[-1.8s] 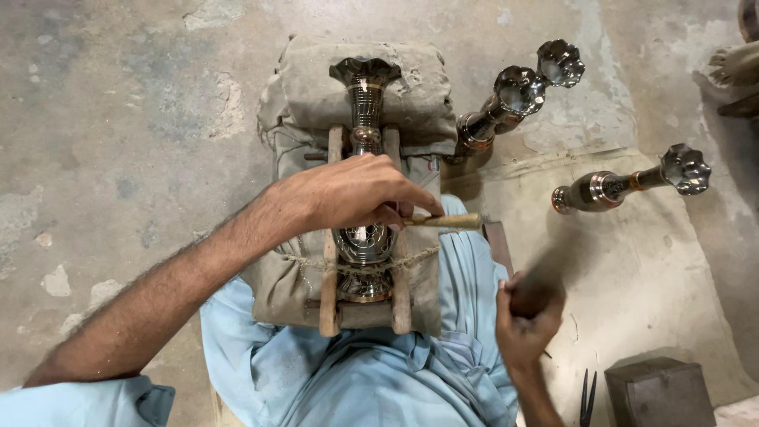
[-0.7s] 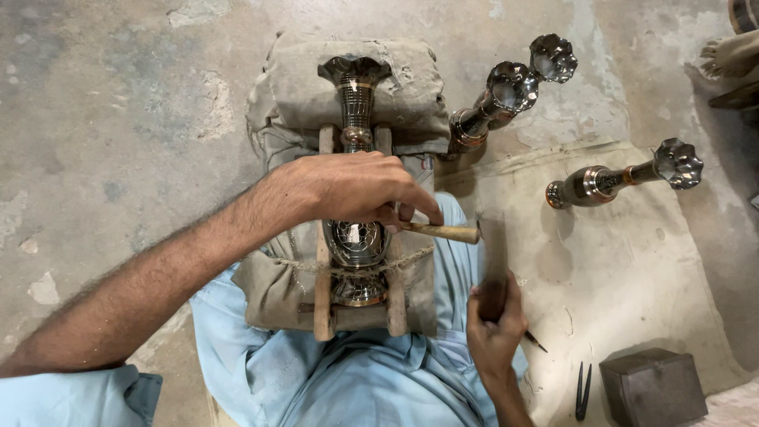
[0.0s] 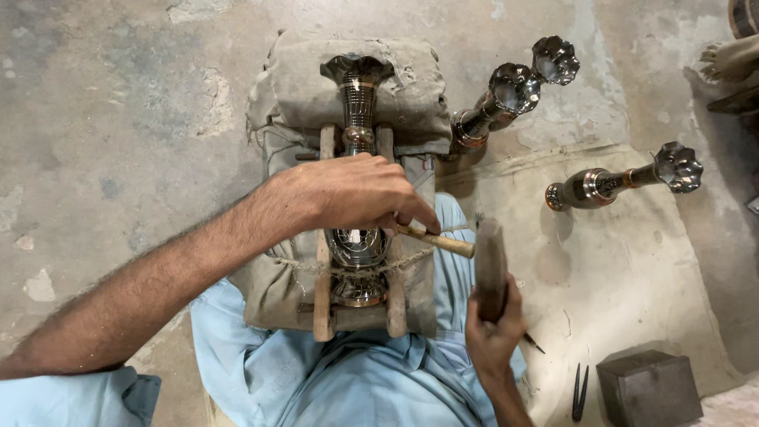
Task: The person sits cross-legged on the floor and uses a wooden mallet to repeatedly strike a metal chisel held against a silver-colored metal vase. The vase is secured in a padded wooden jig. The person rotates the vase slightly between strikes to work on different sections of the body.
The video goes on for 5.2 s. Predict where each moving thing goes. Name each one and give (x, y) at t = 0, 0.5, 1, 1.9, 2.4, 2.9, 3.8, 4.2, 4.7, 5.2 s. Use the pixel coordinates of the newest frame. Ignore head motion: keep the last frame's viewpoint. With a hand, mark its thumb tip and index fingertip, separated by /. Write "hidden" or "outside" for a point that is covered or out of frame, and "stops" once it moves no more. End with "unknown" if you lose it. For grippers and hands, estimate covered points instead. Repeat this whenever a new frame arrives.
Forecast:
flat wooden mallet: (490, 269) (508, 261) (517, 198) (507, 139) (526, 132) (548, 198) (467, 255) (519, 244) (542, 229) (511, 141)
metal chisel: (436, 240) (439, 222) (425, 179) (384, 159) (407, 163) (433, 190) (440, 209) (439, 219) (436, 202) (400, 148)
left hand: (397, 233)/(434, 226) (391, 226)/(434, 210) (391, 203)/(421, 174) (384, 203)/(376, 154) (387, 204)/(398, 157) (393, 212)/(429, 185) (400, 223)/(439, 200) (400, 226)/(438, 211) (395, 216)/(433, 195) (384, 193)/(391, 149)
right hand: (470, 295)/(500, 275) (483, 287)/(512, 263) (517, 249)/(540, 213) (552, 194)/(531, 115) (552, 197)/(567, 127) (533, 248)/(547, 205) (478, 294)/(484, 247) (516, 279)/(544, 245) (532, 258)/(563, 216) (549, 184)/(547, 125)

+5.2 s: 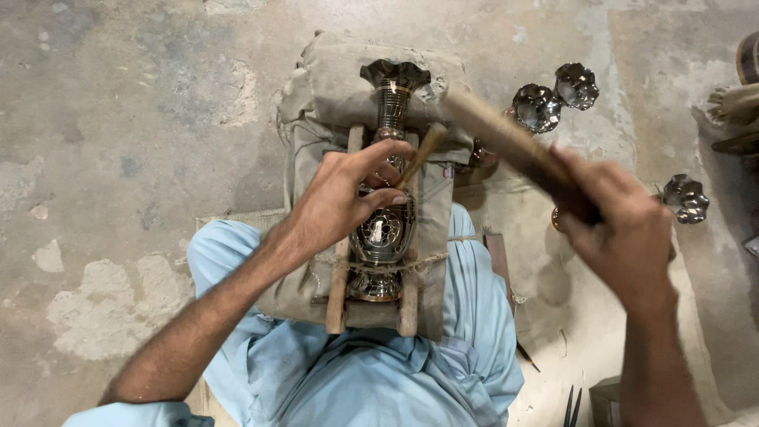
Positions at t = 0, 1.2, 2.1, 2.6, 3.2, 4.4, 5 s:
flat wooden mallet: (528, 158) (591, 233) (521, 199) (530, 211) (502, 233) (562, 206) (557, 237)
metal chisel: (421, 154) (433, 175) (438, 179) (438, 190) (436, 181) (442, 192) (444, 184)
left hand: (401, 196)/(412, 154) (409, 209)/(427, 174) (406, 211)/(432, 170) (405, 216)/(433, 174) (403, 211)/(434, 173) (405, 214)/(440, 181) (410, 212)/(439, 174)
right hand: (561, 203)/(565, 145) (483, 266)/(508, 245) (527, 244)/(556, 216) (552, 253)/(577, 206) (514, 281)/(527, 228) (545, 254)/(575, 215) (550, 259)/(575, 207)

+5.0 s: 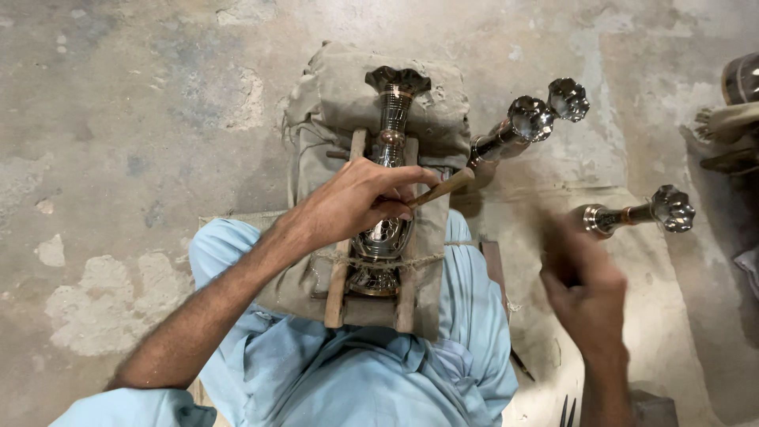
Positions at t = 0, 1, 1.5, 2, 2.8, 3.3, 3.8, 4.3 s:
flat wooden mallet: (550, 243) (482, 212) (469, 216) (493, 212) (473, 258) (542, 196) (524, 142) (520, 179)
metal chisel: (441, 189) (364, 166) (374, 176) (367, 153) (440, 193) (437, 185) (401, 163) (404, 171)
left hand: (408, 215)/(437, 178) (361, 200)/(365, 161) (365, 215)/(373, 173) (363, 200)/(364, 153) (400, 214)/(435, 183) (402, 212)/(432, 179) (390, 203)/(395, 158) (393, 210)/(400, 168)
right hand: (543, 265)/(567, 213) (453, 276)/(454, 246) (444, 281)/(441, 247) (448, 275)/(452, 246) (474, 292)/(489, 251) (531, 254)/(559, 212) (550, 207)/(540, 140) (558, 218)/(546, 154)

